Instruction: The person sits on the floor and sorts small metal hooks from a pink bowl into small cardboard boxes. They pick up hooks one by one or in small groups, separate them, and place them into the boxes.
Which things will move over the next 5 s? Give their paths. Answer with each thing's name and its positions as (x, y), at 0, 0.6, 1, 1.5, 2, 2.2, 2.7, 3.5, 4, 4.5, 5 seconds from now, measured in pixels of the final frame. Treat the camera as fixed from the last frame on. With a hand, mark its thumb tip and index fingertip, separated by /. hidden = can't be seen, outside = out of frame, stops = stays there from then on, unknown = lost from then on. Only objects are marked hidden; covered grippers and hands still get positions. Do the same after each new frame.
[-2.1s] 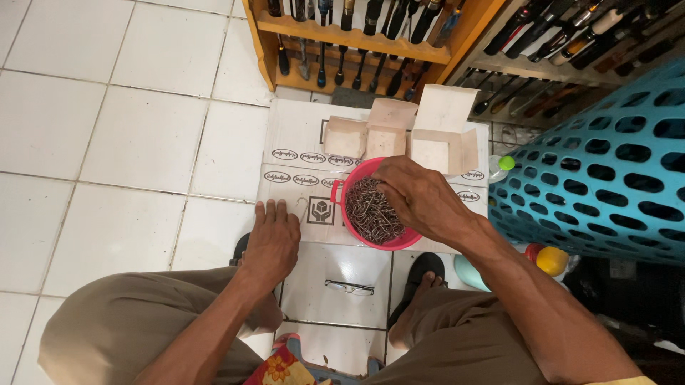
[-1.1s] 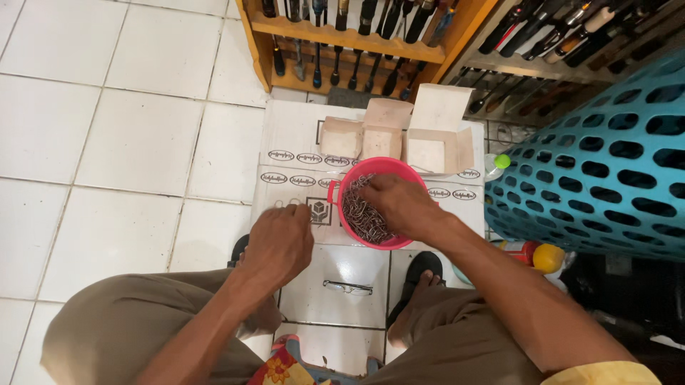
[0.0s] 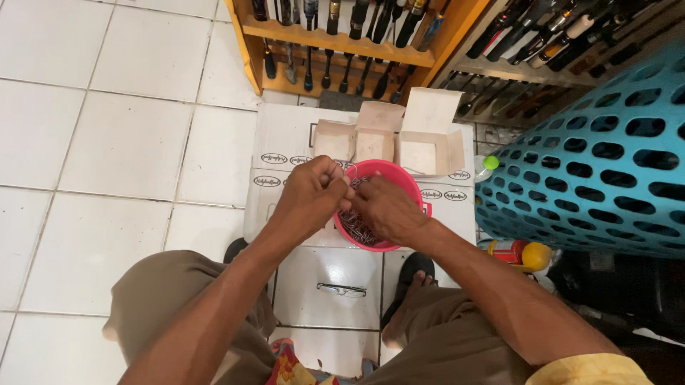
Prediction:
small metal hook: (350, 171) (362, 176) (372, 180) (346, 167) (328, 137) (327, 133) (332, 135) (350, 156) (355, 162) (356, 167) (360, 171)
small metal hook: hidden (375, 187) (377, 188) (394, 151) (380, 132) (366, 135) stops
left hand: (342, 183)/(348, 187) (357, 186)/(358, 191) (368, 189)/(369, 194) (337, 164)/(341, 169) (323, 150)/(328, 154) (323, 148)/(327, 153) (328, 148)/(332, 155) (345, 168)/(352, 173) (351, 176)/(353, 181) (351, 180)/(355, 186) (358, 184)/(360, 189)
right hand: (357, 208)/(358, 207) (380, 192)/(375, 189) (381, 189)/(377, 187) (400, 150)/(399, 150) (392, 136)/(390, 129) (390, 144)/(386, 137) (364, 221)/(361, 213) (381, 206)/(378, 202) (382, 202)/(373, 195) (367, 212)/(367, 210) (393, 197)/(382, 197)

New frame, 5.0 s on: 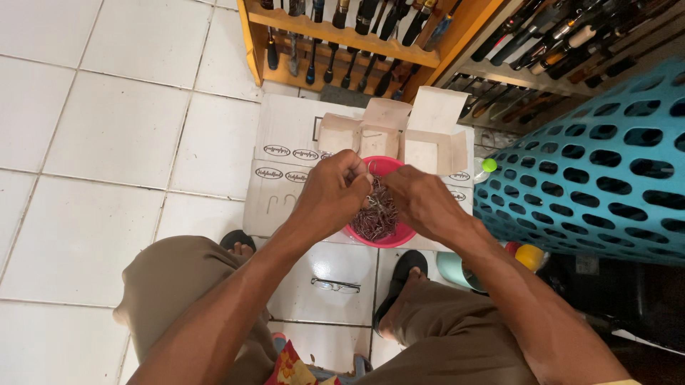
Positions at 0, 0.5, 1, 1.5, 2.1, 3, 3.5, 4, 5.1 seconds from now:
small metal hook: (370, 167) (373, 169) (374, 173) (380, 178) (377, 159) stops
large metal hook: hidden (385, 187) (389, 189) (395, 185) (440, 155) (425, 160) (417, 163) stops
left hand: (368, 180)/(369, 184) (369, 181)/(370, 186) (370, 181)/(369, 185) (376, 186)/(376, 193) (372, 171)/(375, 175) (369, 171)/(377, 169) stops
right hand: (399, 195)/(387, 195) (400, 192)/(389, 189) (401, 184)/(390, 180) (406, 180)/(397, 167) (449, 150)/(451, 143) (409, 176)/(398, 173) (389, 206)/(382, 202) (392, 207)/(382, 200) (386, 204)/(380, 202)

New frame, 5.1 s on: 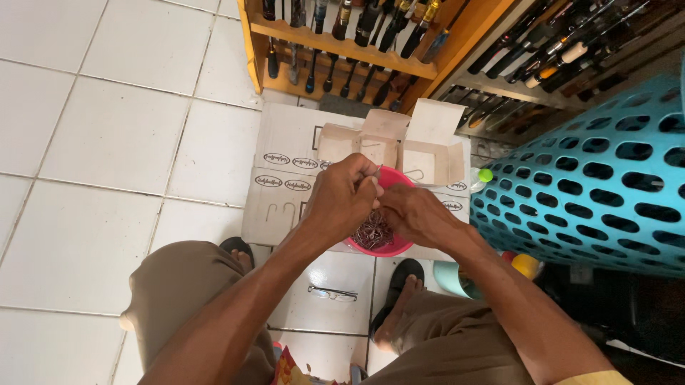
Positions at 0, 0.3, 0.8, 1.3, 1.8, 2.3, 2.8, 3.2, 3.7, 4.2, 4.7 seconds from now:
small metal hook: (379, 172) (378, 170) (368, 155) (364, 151) (372, 169) (380, 179) (379, 181) (379, 181) (378, 179) (362, 149) (363, 148)
small metal hook: hidden (382, 198) (384, 193) (405, 163) (395, 168) (388, 173) (385, 174) (385, 175) (385, 172) (400, 155) (375, 157)
left hand: (369, 180)/(378, 181) (370, 180)/(378, 180) (359, 168)/(369, 167) (352, 160)/(362, 161) (366, 174)/(372, 176) (375, 180)/(384, 180) (378, 179)/(385, 180) (377, 179)/(384, 181) (371, 179)/(380, 179) (351, 159)/(363, 158) (353, 159)/(363, 158)
right hand: (384, 213)/(378, 210) (390, 200)/(382, 200) (393, 194)/(382, 195) (409, 165)/(406, 161) (403, 167)/(398, 168) (395, 170)/(391, 172) (391, 175)/(387, 176) (390, 177)/(384, 176) (394, 174)/(389, 174) (407, 159)/(404, 158) (405, 146)/(402, 139)

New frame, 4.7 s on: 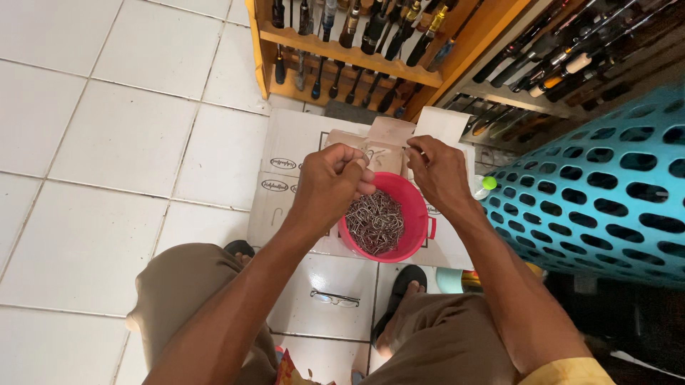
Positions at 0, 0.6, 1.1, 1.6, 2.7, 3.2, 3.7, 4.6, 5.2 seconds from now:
small metal hook: (370, 155) (373, 157) (378, 160) (387, 168) (394, 205) (396, 203) (397, 205) (370, 164) (366, 161)
small metal hook: hidden hidden hidden hidden (398, 204) (402, 201) (400, 203) (410, 160) hidden
left hand: (360, 165)/(370, 164) (362, 167)/(373, 166) (365, 170)/(377, 170) (373, 175)/(384, 175) (389, 210)/(396, 208) (392, 211)/(398, 208) (395, 211)/(401, 208) (364, 175)/(370, 174) (361, 172)/(367, 170)
right hand: (411, 153)/(407, 146) (388, 222)/(377, 210) (375, 231)/(368, 220) (388, 224)/(384, 222) (401, 205)/(393, 212) (412, 200)/(402, 191) (405, 200)/(398, 193) (418, 165)/(416, 160) (402, 182)/(391, 178)

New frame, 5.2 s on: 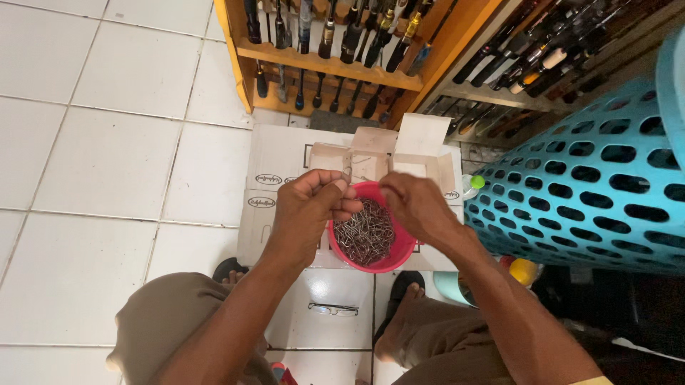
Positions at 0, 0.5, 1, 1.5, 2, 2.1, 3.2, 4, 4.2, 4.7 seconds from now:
small metal hook: (348, 173) (353, 174) (354, 174) (354, 175) (354, 173) (353, 174) (362, 196) (371, 211) (372, 208) (373, 204)
left hand: (343, 185)/(350, 182) (346, 185)/(353, 182) (348, 186)/(355, 183) (348, 185)/(355, 182) (347, 184)/(354, 181) (346, 184)/(355, 181) (356, 199)/(363, 198) (368, 212)/(376, 209) (368, 211)/(376, 210) (366, 207)/(373, 205)
right hand: (387, 190)/(376, 187) (368, 236)/(362, 226) (352, 227)/(348, 222) (359, 222)/(357, 218) (337, 212)/(347, 211) (336, 213)/(347, 213) (375, 204)/(375, 208) (382, 207)/(380, 215) (389, 200)/(384, 215) (382, 212)/(380, 215)

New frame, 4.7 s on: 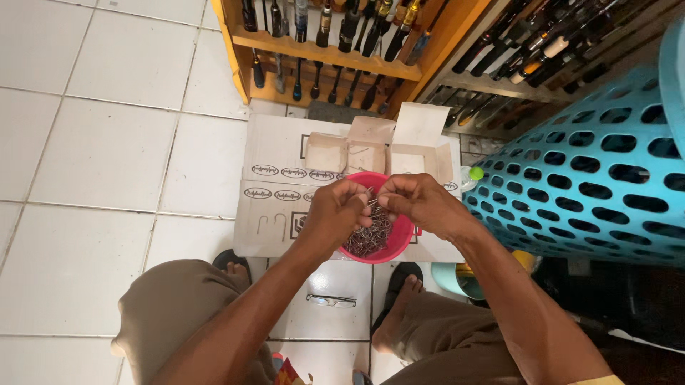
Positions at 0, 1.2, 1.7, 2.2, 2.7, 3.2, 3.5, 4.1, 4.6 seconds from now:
small metal hook: (370, 195) (367, 191) (341, 169) (322, 146) (326, 145) (342, 155) (340, 152) (329, 142) (328, 142)
small metal hook: (376, 200) (376, 191) (384, 165) (351, 151) (346, 144) (350, 154) (354, 159) (343, 150) (351, 147)
left hand: (363, 198)/(370, 196) (360, 195)/(365, 193) (333, 177)/(341, 176) (314, 154)/(323, 153) (321, 151)/(328, 150) (340, 166)/(345, 164) (340, 163)/(342, 159) (326, 151)/(330, 145) (324, 149)/(329, 145)
right hand: (379, 202)/(377, 206) (381, 190)/(375, 189) (388, 170)/(383, 171) (358, 158)/(356, 156) (358, 146)/(346, 141) (359, 156)/(349, 154) (363, 158)/(358, 160) (351, 153)/(345, 151) (362, 154)/(354, 146)

